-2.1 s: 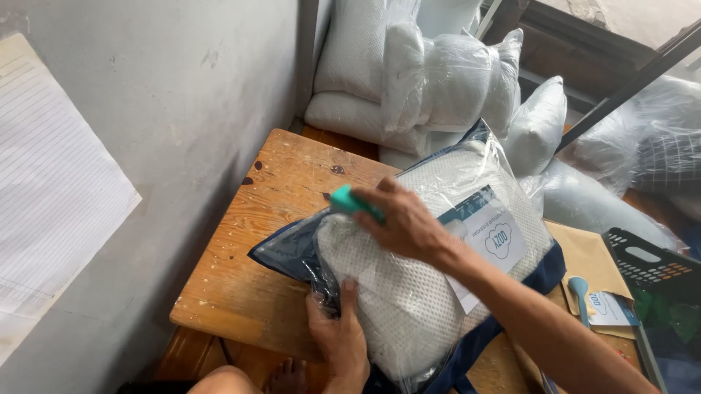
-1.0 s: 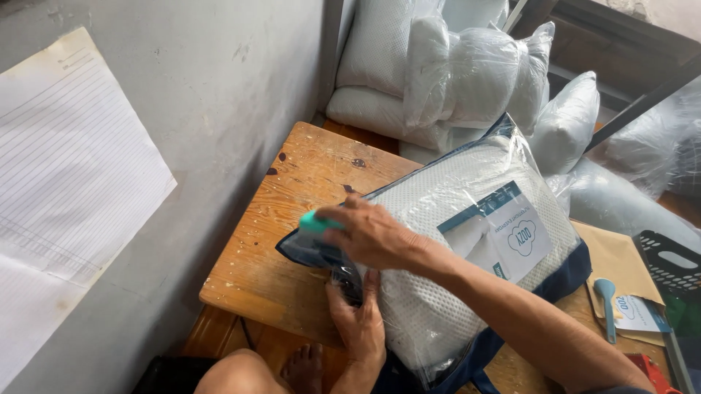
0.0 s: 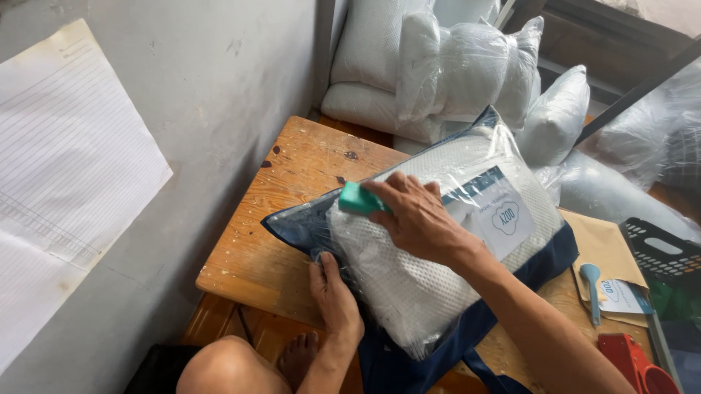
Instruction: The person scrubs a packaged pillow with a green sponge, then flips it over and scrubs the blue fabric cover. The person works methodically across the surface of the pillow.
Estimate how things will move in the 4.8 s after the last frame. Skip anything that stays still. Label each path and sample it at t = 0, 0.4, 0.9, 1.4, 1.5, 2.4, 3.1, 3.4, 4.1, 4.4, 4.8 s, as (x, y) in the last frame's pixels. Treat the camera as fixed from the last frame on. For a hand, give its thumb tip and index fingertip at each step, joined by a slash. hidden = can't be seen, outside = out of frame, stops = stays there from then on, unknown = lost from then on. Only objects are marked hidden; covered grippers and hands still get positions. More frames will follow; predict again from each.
green scrub brush: (360, 199) (402, 352) (496, 157) (419, 156) (459, 142) (303, 236) (346, 253) (499, 166) (529, 211) (410, 303) (532, 231)
white pillow in clear and blue bag: (438, 239) (441, 234) (439, 245) (436, 243) (436, 244) (445, 236) (441, 235) (437, 243) (449, 239) stops
left hand: (323, 255)/(338, 269) (311, 247)/(329, 252) (365, 254)/(336, 234) (364, 258)/(342, 245) (365, 257)/(340, 242) (367, 257)/(325, 238) (364, 259)/(337, 245) (366, 259)/(338, 242) (407, 249)/(386, 208) (405, 225)/(397, 232) (424, 244)/(396, 227)
right hand: (373, 214)/(362, 192) (424, 359)/(392, 344) (494, 164)/(508, 148) (422, 172)/(423, 147) (456, 147)/(461, 136) (315, 233)/(303, 226) (363, 258)/(347, 241) (499, 174)/(510, 154) (529, 220)/(546, 204) (416, 328)/(422, 293) (528, 241)/(553, 225)

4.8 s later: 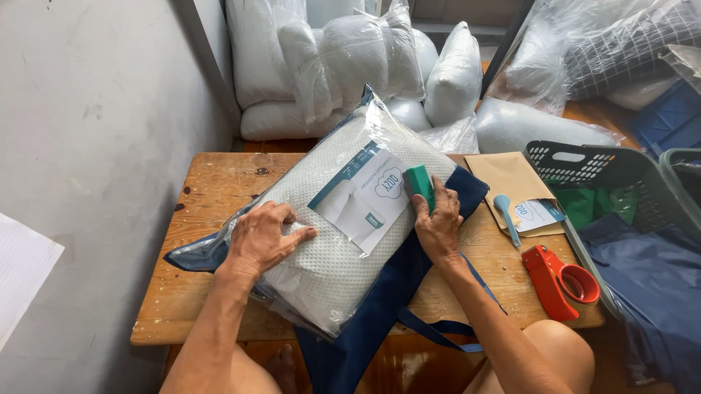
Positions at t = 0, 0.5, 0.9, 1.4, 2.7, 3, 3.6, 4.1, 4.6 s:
green scrub brush: (418, 186) (344, 269) (359, 276) (417, 217) (400, 262) (400, 213) (356, 292) (426, 266) (441, 277)
white pillow in clear and blue bag: (345, 219) (347, 212) (343, 211) (342, 212) (334, 204) (342, 190) stops
left hand: (317, 231)/(295, 224) (317, 225)/(298, 193) (386, 212)/(380, 183) (377, 213)/(370, 194) (335, 200)/(304, 160) (348, 175)/(303, 156) (373, 216)/(360, 175) (370, 224)/(349, 204) (340, 282)/(336, 289)
right hand: (417, 196)/(435, 175) (353, 285)/(350, 252) (365, 292)/(362, 258) (419, 233)/(426, 209) (403, 275)/(405, 253) (403, 226)/(407, 205) (382, 310)/(357, 282) (427, 283)/(433, 254) (439, 289)/(448, 267)

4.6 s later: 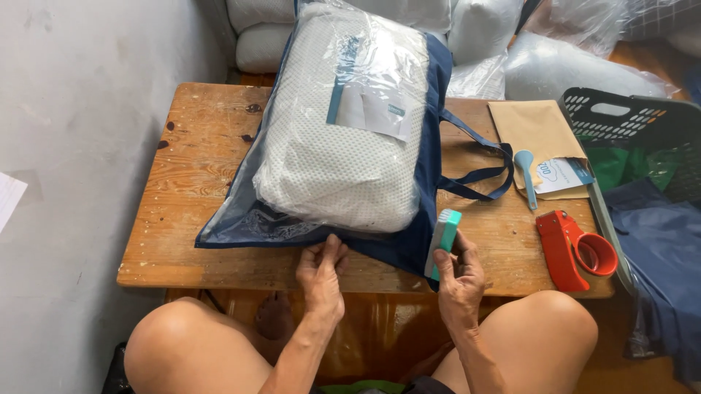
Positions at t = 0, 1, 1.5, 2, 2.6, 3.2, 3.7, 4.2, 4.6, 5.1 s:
green scrub brush: (444, 240) (365, 274) (382, 287) (348, 248) (344, 210) (309, 259) (345, 204) (362, 276) (341, 225) (310, 277)
white pillow in clear and blue bag: (345, 134) (344, 134) (346, 136) (347, 132) (347, 133) (345, 135) (345, 136) (349, 137) (350, 143) (342, 148)
left hand: (333, 238)/(329, 243) (317, 266)/(313, 259) (316, 268)/(311, 256) (314, 268)/(311, 259) (324, 275)/(310, 293) (307, 287)/(317, 275) (297, 244)/(297, 244) (318, 262)/(305, 245) (313, 280)/(289, 261) (280, 285)/(294, 274)
right hand: (440, 252)/(453, 229) (379, 286)/(363, 257) (395, 300)/(382, 274) (354, 256)/(357, 240) (345, 227)/(355, 197) (321, 270)/(317, 246) (349, 220)/(353, 193) (376, 289)/(361, 263) (344, 241)/(350, 211) (326, 289)/(313, 263)

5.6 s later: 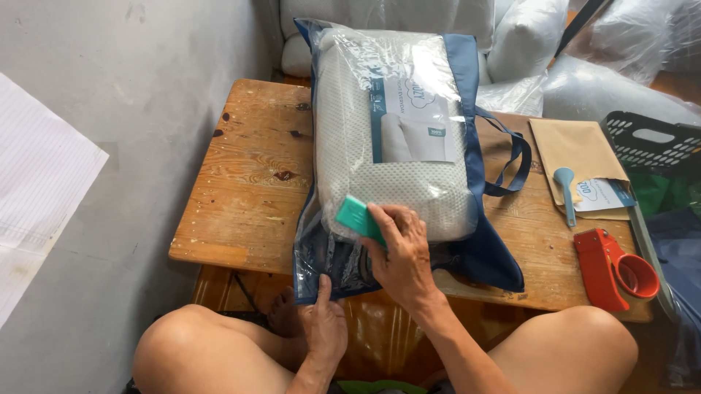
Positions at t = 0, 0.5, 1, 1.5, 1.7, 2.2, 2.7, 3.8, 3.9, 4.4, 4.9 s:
green scrub brush: (359, 219) (322, 286) (332, 208) (309, 273) (303, 305) (349, 219) (347, 287) (407, 347) (404, 313) (430, 245) (444, 318)
left hand: (324, 276)/(313, 265) (283, 290)/(324, 300) (291, 285)/(311, 274) (263, 298)/(306, 264) (258, 307)/(290, 296) (305, 276)/(316, 265) (299, 277)/(316, 284) (342, 270)/(334, 261) (342, 270)/(339, 263) (374, 271)/(350, 255) (368, 273)/(350, 259)
right hand: (364, 235)/(371, 206) (333, 299)/(324, 271) (337, 227)/(344, 198) (316, 288)/(313, 262) (311, 318)/(306, 287) (355, 231)/(357, 211) (361, 301)/(350, 271) (427, 351)/(400, 337) (422, 323)/(397, 295) (449, 246)/(439, 238) (472, 326)/(440, 302)

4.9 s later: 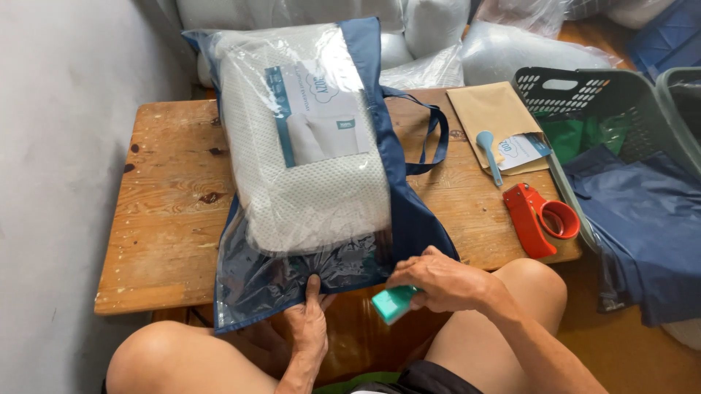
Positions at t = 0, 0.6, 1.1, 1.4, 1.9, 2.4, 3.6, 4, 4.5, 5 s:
green scrub brush: (393, 303) (415, 251) (406, 250) (399, 204) (376, 188) (371, 177) (305, 214) (312, 182) (301, 207) (309, 280)
left hand: (313, 277)/(296, 266) (315, 279)/(293, 267) (201, 325)/(223, 274) (304, 293)/(298, 302) (284, 239)/(286, 236) (269, 200)/(269, 207) (302, 211)/(299, 206) (287, 226)/(282, 229) (286, 247)/(281, 237) (282, 253)/(281, 247)
right hand: (420, 305)/(388, 289) (443, 253)/(416, 246) (412, 265)/(407, 235) (394, 211)/(399, 191) (378, 206)/(387, 170) (372, 196)/(383, 162) (297, 231)/(307, 193) (292, 209)/(313, 171) (303, 212)/(299, 195) (314, 294)/(299, 266)

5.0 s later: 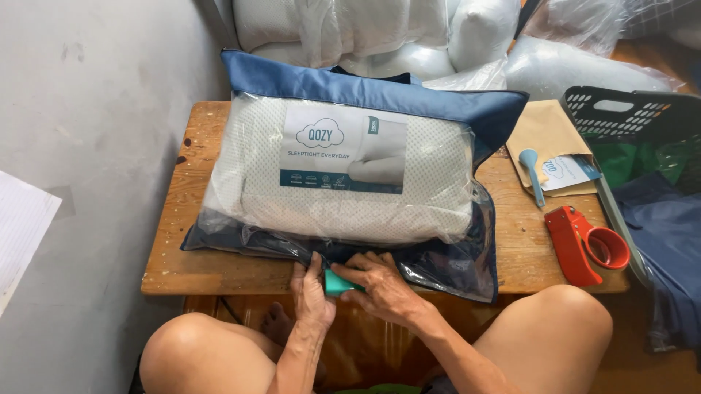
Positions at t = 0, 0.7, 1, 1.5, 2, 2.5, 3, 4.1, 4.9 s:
green scrub brush: (341, 282) (368, 246) (370, 288) (402, 226) (404, 284) (425, 237) (465, 338) (316, 220) (346, 299)
white pillow in clear and blue bag: (350, 170) (349, 167) (349, 166) (345, 166) (345, 167) (342, 167) (337, 169) (336, 179) (351, 175)
left hand: (316, 254)/(314, 248) (336, 241)/(347, 237) (336, 251)/(348, 257) (336, 250)/(343, 252) (361, 247)/(346, 240) (361, 252)/(355, 270) (360, 251)/(350, 275) (317, 256)/(317, 274) (285, 266)/(290, 263)
right hand: (344, 297)/(331, 268) (375, 260)/(364, 234) (379, 295)/(362, 274) (418, 225)/(404, 218) (415, 295)/(400, 270) (442, 233)/(428, 227) (490, 341)/(456, 326) (333, 219)/(320, 204) (362, 303)/(344, 287)

